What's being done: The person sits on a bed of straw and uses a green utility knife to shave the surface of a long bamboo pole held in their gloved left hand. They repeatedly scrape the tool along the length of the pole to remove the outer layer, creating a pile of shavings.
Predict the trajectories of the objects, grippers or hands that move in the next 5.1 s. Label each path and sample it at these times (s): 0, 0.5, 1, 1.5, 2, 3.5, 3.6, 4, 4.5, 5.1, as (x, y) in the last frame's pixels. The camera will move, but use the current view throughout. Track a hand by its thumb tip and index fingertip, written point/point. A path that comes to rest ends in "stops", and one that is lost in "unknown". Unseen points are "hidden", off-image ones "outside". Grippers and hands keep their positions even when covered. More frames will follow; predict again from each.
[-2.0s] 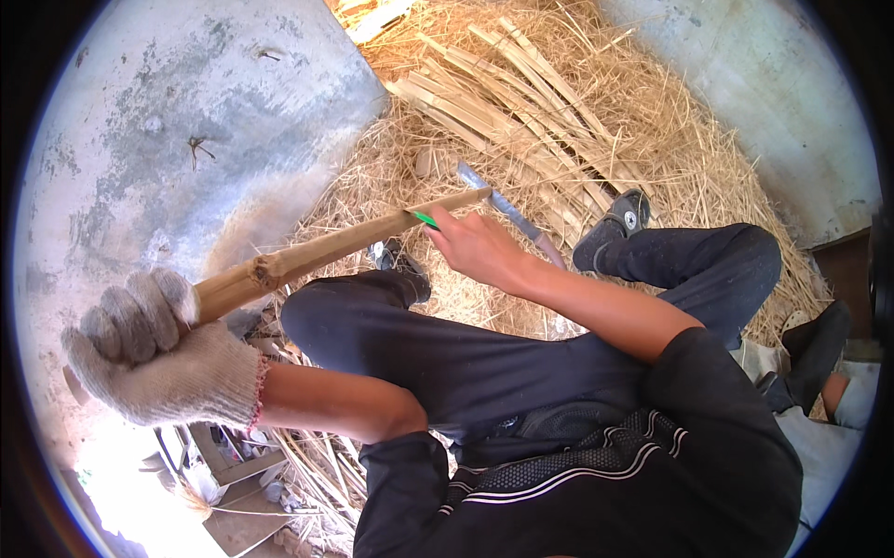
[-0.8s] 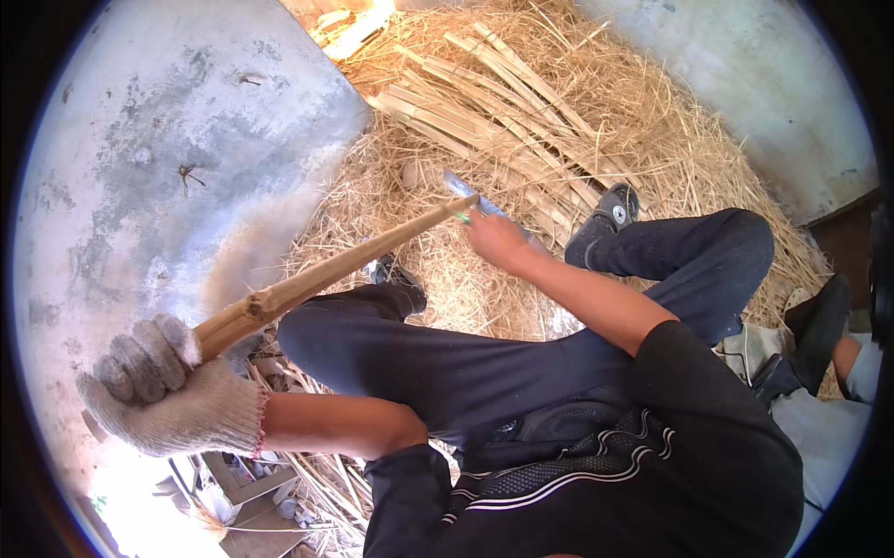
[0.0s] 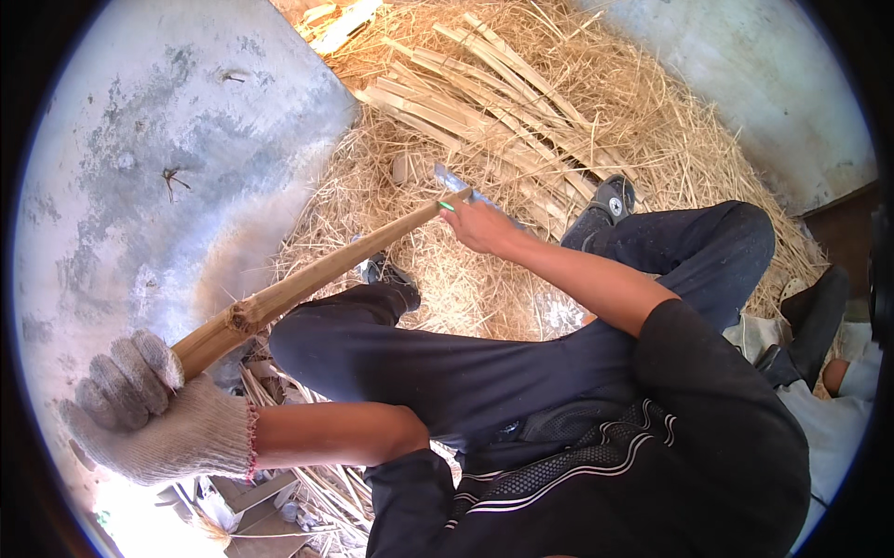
long bamboo strip: (307, 282) (298, 283) (296, 301) (302, 331) (294, 334) (330, 312) (329, 314) (305, 342) (323, 301) (312, 278)
green utility knife: (447, 206) (515, 204) (344, 317) (394, 280) (359, 302) (402, 276) (402, 276) (468, 238) (414, 245) (448, 214)
left hand: (70, 390)/(118, 426) (75, 395)/(128, 434) (69, 432)/(138, 473) unknown
right hand: (450, 210)/(455, 209) (515, 210)/(528, 213) (364, 344)/(380, 321) (402, 311)/(420, 292) (387, 313)/(411, 299) (415, 297)/(420, 275) (415, 299)/(420, 278) (467, 267)/(471, 254) (417, 266)/(434, 261) (452, 235)/(467, 246)

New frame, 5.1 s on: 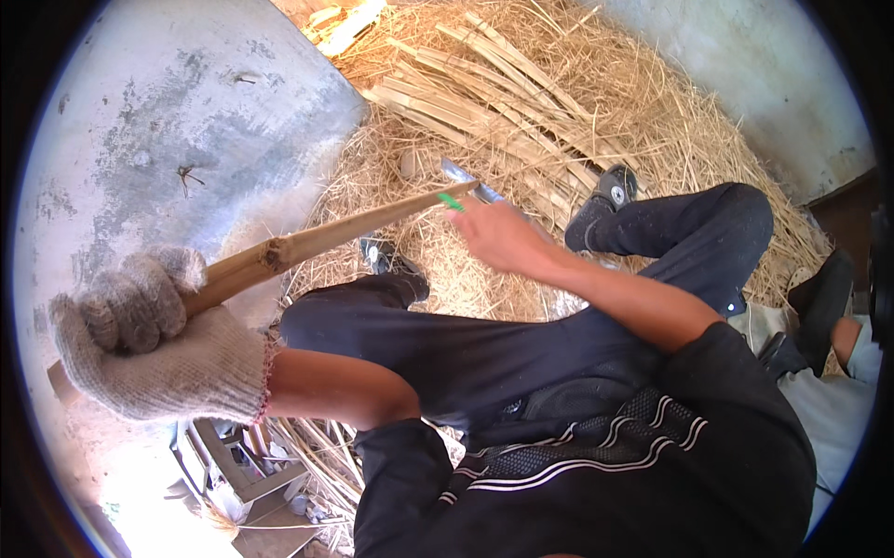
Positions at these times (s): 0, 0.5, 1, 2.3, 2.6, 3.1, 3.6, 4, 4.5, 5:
long bamboo strip: (319, 240) (320, 250) (323, 247) (310, 242) (310, 241) (309, 246) (310, 246) (307, 248) (302, 246) (301, 252)
green utility knife: (450, 201) (416, 233) (460, 215) (451, 211) (446, 207) (447, 204) (460, 197) (445, 194) (495, 192) (447, 202)
left hand: (67, 293)/(119, 362) (75, 335)/(124, 386) (71, 329)/(131, 387) (79, 317)/(119, 359) (79, 314)/(121, 357) (86, 327)/(127, 370) (87, 323)/(122, 361) (93, 326)/(121, 353) (99, 332)/(130, 365) (93, 327)/(124, 359)
right hand: (454, 220)/(469, 232) (426, 246)/(451, 252) (458, 218)/(477, 223) (446, 222)/(467, 240) (438, 220)/(456, 232) (454, 211)/(467, 222) (450, 208)/(467, 222) (445, 202)/(455, 210) (487, 200)/(501, 203) (443, 210)/(453, 216)

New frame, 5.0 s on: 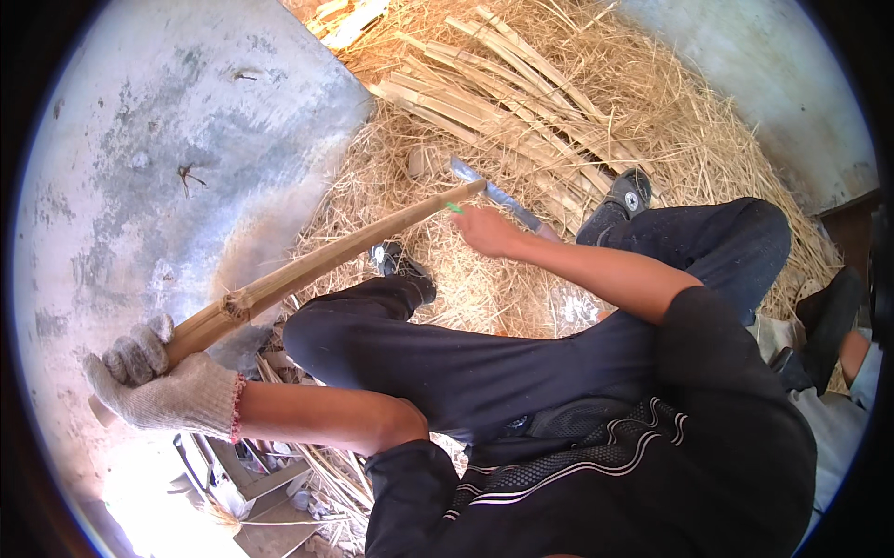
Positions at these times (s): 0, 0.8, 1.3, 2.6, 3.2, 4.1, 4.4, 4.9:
long bamboo strip: (302, 272) (309, 268) (304, 273) (315, 275) (305, 282) (318, 335) (331, 333) (353, 305)
green utility knife: (454, 208) (481, 200) hidden (481, 177) (459, 169) (398, 319) (449, 281) (413, 296)
left hand: (94, 356)/(128, 388) (87, 357)/(130, 398) (91, 364)/(135, 404) (89, 376)/(132, 412) (88, 383)/(142, 421) (112, 463)/(182, 489) (108, 463)/(183, 488) (90, 429)/(153, 471)
right hand: (451, 217)/(460, 222) (476, 205)/(486, 214) (534, 206)/(543, 209) (470, 182)/(477, 182) (459, 182)/(469, 181) (414, 356)/(440, 338) (448, 306)/(468, 295) (427, 324)/(442, 303)

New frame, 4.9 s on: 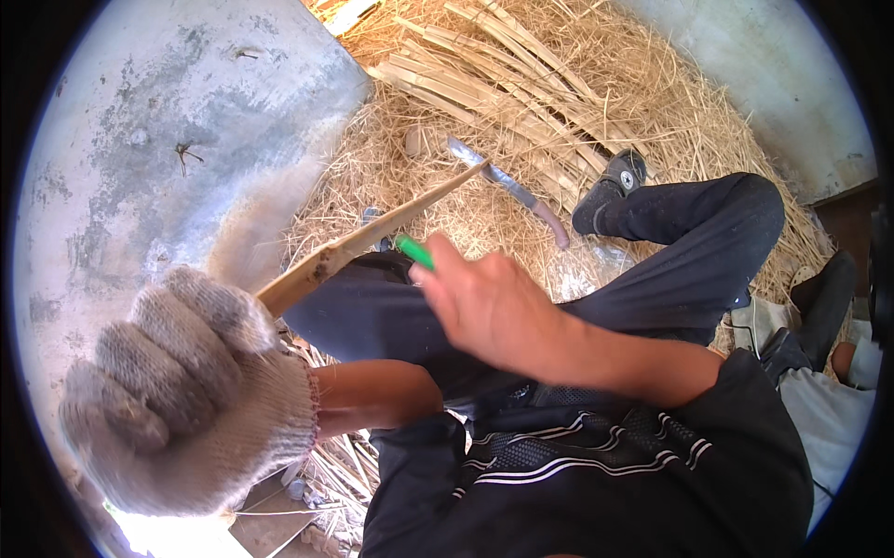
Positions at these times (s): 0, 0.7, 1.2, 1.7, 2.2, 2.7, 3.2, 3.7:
long bamboo strip: (358, 241) (378, 238) (407, 276) (398, 204) (369, 212) (364, 212) (349, 225) (349, 235)
green utility knife: (413, 251) (416, 245) (519, 233) (462, 208) (403, 236) (421, 233) (431, 227) (422, 234)
left hand: (65, 376)/(129, 423) (63, 405)/(193, 477) (36, 294)/(142, 412) unknown
right hand: (427, 280)/(442, 260) (422, 278)/(434, 246) (495, 248)/(500, 237) (454, 240)/(468, 233) (428, 264)/(440, 244) (438, 256)/(452, 241) (435, 248)/(450, 229) (433, 250)/(446, 237)

